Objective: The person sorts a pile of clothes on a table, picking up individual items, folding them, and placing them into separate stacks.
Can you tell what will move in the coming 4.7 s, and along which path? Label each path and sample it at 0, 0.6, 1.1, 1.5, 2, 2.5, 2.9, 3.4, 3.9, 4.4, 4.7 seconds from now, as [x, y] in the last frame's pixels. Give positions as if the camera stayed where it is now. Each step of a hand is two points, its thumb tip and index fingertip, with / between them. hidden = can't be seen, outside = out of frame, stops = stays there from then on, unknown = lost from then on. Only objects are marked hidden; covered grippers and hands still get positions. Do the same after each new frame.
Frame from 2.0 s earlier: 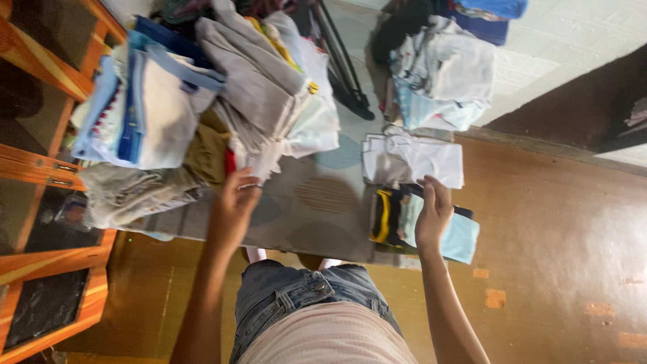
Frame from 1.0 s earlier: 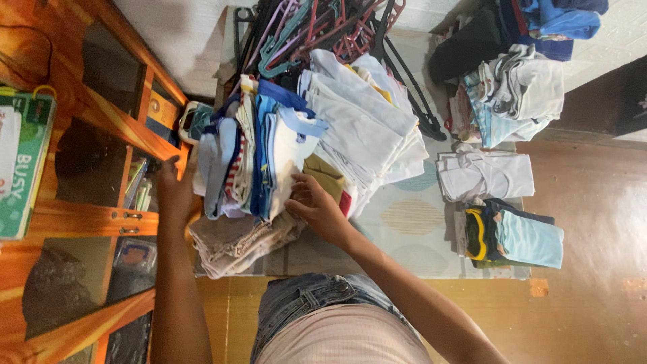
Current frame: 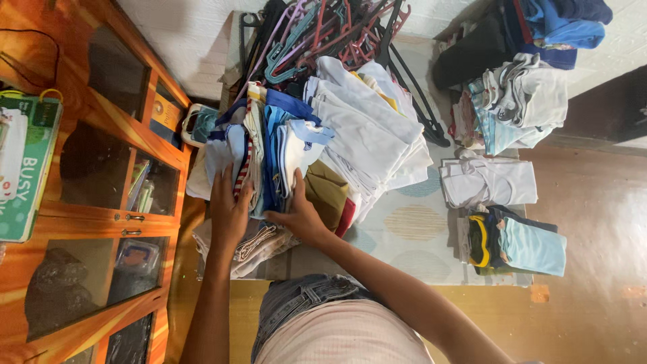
folded royal blue and white shirt bundle: [288, 157] [343, 203] [426, 225] [526, 249] [545, 255] [538, 249] [525, 250] [524, 247] [534, 249] stops
left hand: [249, 181]/[231, 161] [247, 177]/[229, 162] [387, 228]/[409, 239] [497, 239]/[486, 226] [525, 258]/[498, 235] [521, 247]/[489, 224] [504, 244]/[474, 219] [495, 249]/[467, 228] [379, 218]/[372, 209] [223, 186]/[224, 180] [190, 157]/[181, 154]
right hand: [272, 215]/[302, 172] [382, 234]/[366, 203] [473, 264]/[450, 227] [579, 273]/[553, 245] [597, 238]/[595, 235] [578, 236]/[581, 233] [574, 239]/[576, 228] [534, 232]/[537, 216] [521, 208]/[536, 193] [365, 204]/[364, 186] [287, 211]/[292, 178]

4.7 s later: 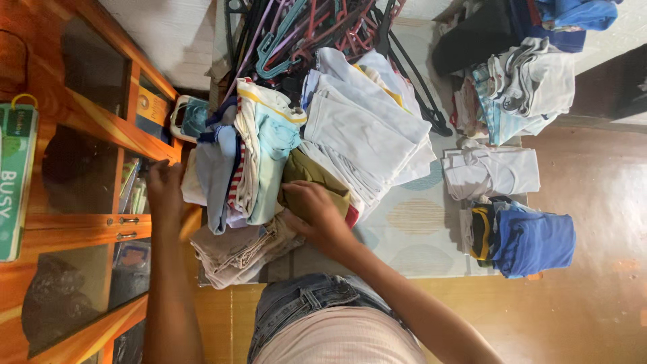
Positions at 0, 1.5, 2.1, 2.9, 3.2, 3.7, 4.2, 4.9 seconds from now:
folded cream and aqua clothes bundle: [268, 147] [315, 164] [427, 260] [551, 245] [524, 238] [536, 240] stops
left hand: [178, 163]/[169, 159] [222, 182]/[204, 174] [434, 215]/[432, 187] [563, 227]/[535, 206] [539, 217]/[518, 192] [548, 240]/[549, 218] [535, 233]/[529, 215] [277, 218]/[273, 210]
right hand: [285, 221]/[288, 185] [347, 196]/[350, 170] [486, 259]/[450, 223] [634, 244]/[616, 232] [577, 242]/[588, 228] [552, 228]/[562, 210] [548, 228]/[559, 211] [375, 213]/[372, 194]

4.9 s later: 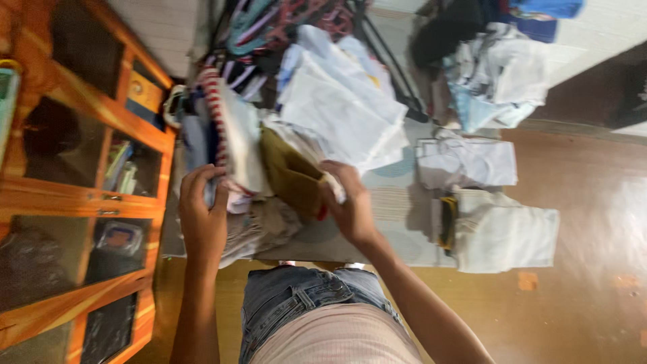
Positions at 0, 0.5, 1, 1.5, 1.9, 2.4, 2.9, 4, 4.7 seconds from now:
folded red-and-white striped clothes bundle: [233, 131] [235, 126] [258, 129] [268, 138] [368, 217] [407, 244] [419, 228] [405, 219] [393, 217]
folded light blue and lilac clothes bundle: [200, 142] [200, 142] [200, 142] [200, 142] [200, 142] [200, 142] [200, 142] [200, 142] [210, 160]
left hand: [225, 183]/[222, 175] [233, 206]/[200, 172] [221, 200]/[199, 167] [223, 182]/[203, 161] [302, 184]/[323, 185] [363, 214]/[360, 233] [418, 215]/[412, 210] [335, 225]/[338, 214] [208, 190]/[181, 178]
right hand: [325, 187]/[324, 168] [222, 184]/[239, 143] [268, 161]/[268, 159] [299, 173]/[298, 153] [421, 254]/[406, 226] [432, 275]/[422, 255] [421, 279]/[416, 259] [378, 256]/[383, 232] [225, 207]/[230, 161]

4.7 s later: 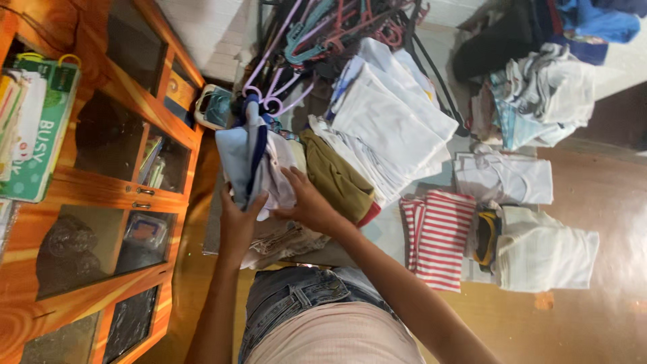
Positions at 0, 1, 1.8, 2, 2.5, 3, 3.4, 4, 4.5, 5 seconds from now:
folded light blue and lilac clothes bundle: [259, 165] [261, 153] [270, 163] [285, 167] [386, 206] [464, 243] [436, 243] [446, 242] stops
left hand: [264, 195]/[234, 182] [247, 186]/[247, 180] [280, 197]/[274, 176] [296, 198]/[295, 168] [399, 232]/[394, 217] [465, 262]/[446, 210] [425, 256]/[411, 228] [439, 241]/[438, 223] [411, 248]/[403, 230] [321, 207]/[317, 198]
right hand: [276, 213]/[284, 167] [292, 189]/[280, 159] [282, 210]/[286, 167] [307, 189]/[298, 177] [403, 236]/[383, 231] [462, 267]/[452, 258] [455, 265]/[449, 258] [456, 265]/[482, 247] [444, 250]/[459, 222] [423, 241]/[433, 217]

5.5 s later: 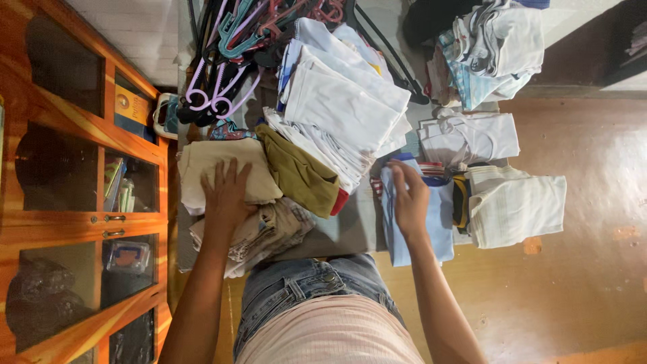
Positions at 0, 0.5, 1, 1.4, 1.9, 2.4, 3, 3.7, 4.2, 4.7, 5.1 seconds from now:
folded beige garment: [227, 174] [225, 168] [199, 169] [218, 174] [231, 176] stops
folded olive and red clothes bundle: [301, 174] [301, 174] [301, 174] [301, 174] [302, 173] [289, 170] [289, 178] [334, 185] [422, 205] [423, 215] [432, 214]
left hand: [252, 207]/[249, 163] [238, 189]/[243, 161] [180, 165]/[174, 160] [230, 182]/[235, 164] [248, 204]/[262, 175] [286, 194]/[296, 193] [293, 197]/[292, 189] [271, 190]/[295, 186] [393, 191]/[397, 184] [400, 165]/[415, 175] [425, 200]/[407, 170]
right hand: [396, 168]/[392, 165] [346, 175]/[340, 173] [318, 178]/[313, 169] [296, 192]/[292, 175] [324, 197]/[349, 172] [303, 210]/[307, 199] [309, 230]/[318, 183] [379, 215]/[378, 192] [457, 257]/[454, 234] [446, 259]/[440, 253] [456, 259]/[451, 246]

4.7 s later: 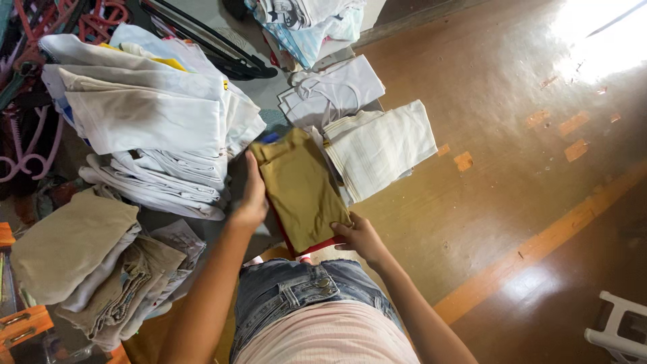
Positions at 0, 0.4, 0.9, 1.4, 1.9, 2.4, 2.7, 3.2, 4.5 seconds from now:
folded olive and red clothes bundle: [301, 190] [308, 186] [305, 186] [317, 170] stops
folded white clothes bundle: [157, 182] [157, 182] [157, 182] [142, 183] [154, 196] [207, 214] [253, 200] [298, 183] [230, 168]
left hand: [251, 153]/[281, 153] [289, 178]/[267, 153] [284, 181]/[254, 170] [149, 239]/[175, 233] [120, 248]/[144, 235] [156, 212]/[193, 199] [238, 205]/[234, 179] [260, 168]/[285, 155] [213, 173]/[228, 158]
right hand: [334, 225]/[334, 219] [345, 219]/[342, 208] [335, 215]/[352, 216] [186, 220]/[176, 179] [162, 215]/[160, 186] [230, 239]/[223, 209] [285, 227]/[282, 199] [331, 188]/[322, 180] [299, 196]/[290, 182]

